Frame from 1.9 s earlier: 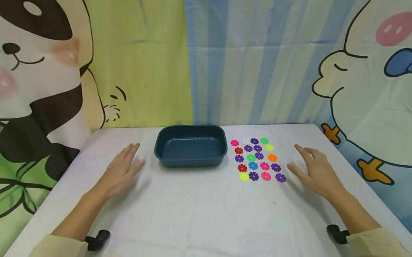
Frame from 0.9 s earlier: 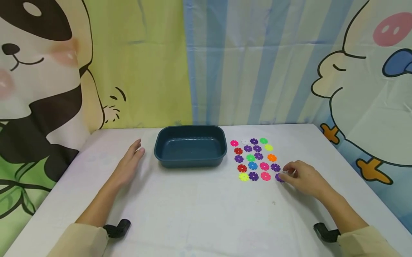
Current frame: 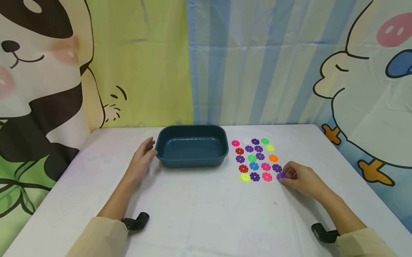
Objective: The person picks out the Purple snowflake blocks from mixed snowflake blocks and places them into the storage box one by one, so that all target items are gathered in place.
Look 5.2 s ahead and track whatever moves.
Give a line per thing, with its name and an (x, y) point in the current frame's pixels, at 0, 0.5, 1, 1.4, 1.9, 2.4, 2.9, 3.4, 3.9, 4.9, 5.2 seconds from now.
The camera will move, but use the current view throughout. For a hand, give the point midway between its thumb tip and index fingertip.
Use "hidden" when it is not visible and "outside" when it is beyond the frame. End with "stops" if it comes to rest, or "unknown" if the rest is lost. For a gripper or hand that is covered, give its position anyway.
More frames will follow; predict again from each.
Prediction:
purple snowflake block: (281, 177) (282, 176) (281, 164) (276, 157) (266, 150) (255, 143) (248, 141) (240, 136) (230, 133) (215, 131) (209, 131)
right hand: (281, 179) (282, 177) (281, 164) (276, 155) (268, 149) (256, 142) (250, 141) (241, 135) (231, 132) (215, 130) (209, 131)

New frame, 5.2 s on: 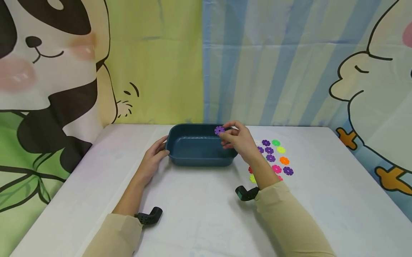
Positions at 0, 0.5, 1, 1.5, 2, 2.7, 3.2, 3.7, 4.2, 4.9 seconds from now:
purple snowflake block: (220, 131) (210, 131) (203, 131) (194, 131) (190, 132) (186, 135) (185, 141) stops
right hand: (220, 130) (210, 131) (202, 131) (194, 130) (189, 132) (185, 135) (185, 141) (185, 141) (183, 142) (188, 139)

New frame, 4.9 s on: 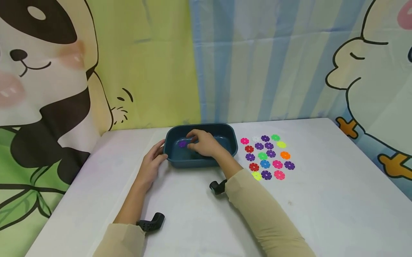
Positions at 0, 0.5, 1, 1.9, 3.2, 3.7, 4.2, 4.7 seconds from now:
right hand: (185, 141) (192, 134) (197, 135) (207, 138) (226, 143) (239, 146) (253, 152) (261, 158)

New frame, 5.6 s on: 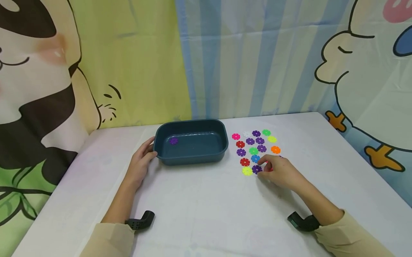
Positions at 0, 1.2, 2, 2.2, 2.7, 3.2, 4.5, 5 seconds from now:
purple snowflake block: (257, 169) (257, 170) (257, 171) (257, 171) (256, 171) (255, 163) (250, 143) (243, 138)
right hand: (257, 172) (256, 172) (255, 172) (255, 172) (255, 171) (255, 162) (253, 141) (245, 136)

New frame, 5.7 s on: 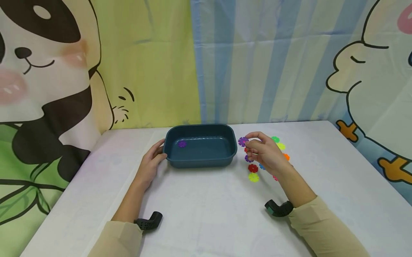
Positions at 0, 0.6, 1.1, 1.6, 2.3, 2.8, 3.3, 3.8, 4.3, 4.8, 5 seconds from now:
purple snowflake block: (243, 141) (237, 139) (230, 136) (228, 134) (218, 130) (213, 130) (210, 129) (202, 133) (197, 136) (195, 139) (194, 141)
right hand: (245, 139) (238, 137) (231, 134) (229, 132) (219, 128) (215, 128) (210, 128) (203, 130) (196, 135) (193, 138) (191, 141)

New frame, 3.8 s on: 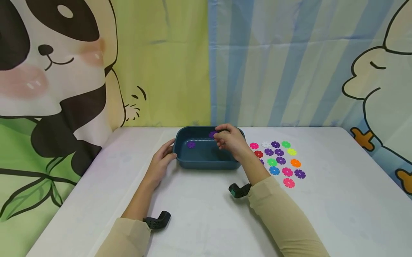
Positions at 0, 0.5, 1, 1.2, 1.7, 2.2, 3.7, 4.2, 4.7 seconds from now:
purple snowflake block: (213, 135) (208, 137) (205, 140) (204, 142) (202, 144) stops
right hand: (213, 132) (206, 136) (203, 140) (201, 142) (200, 144) (202, 142) (210, 139) (219, 139) (222, 139)

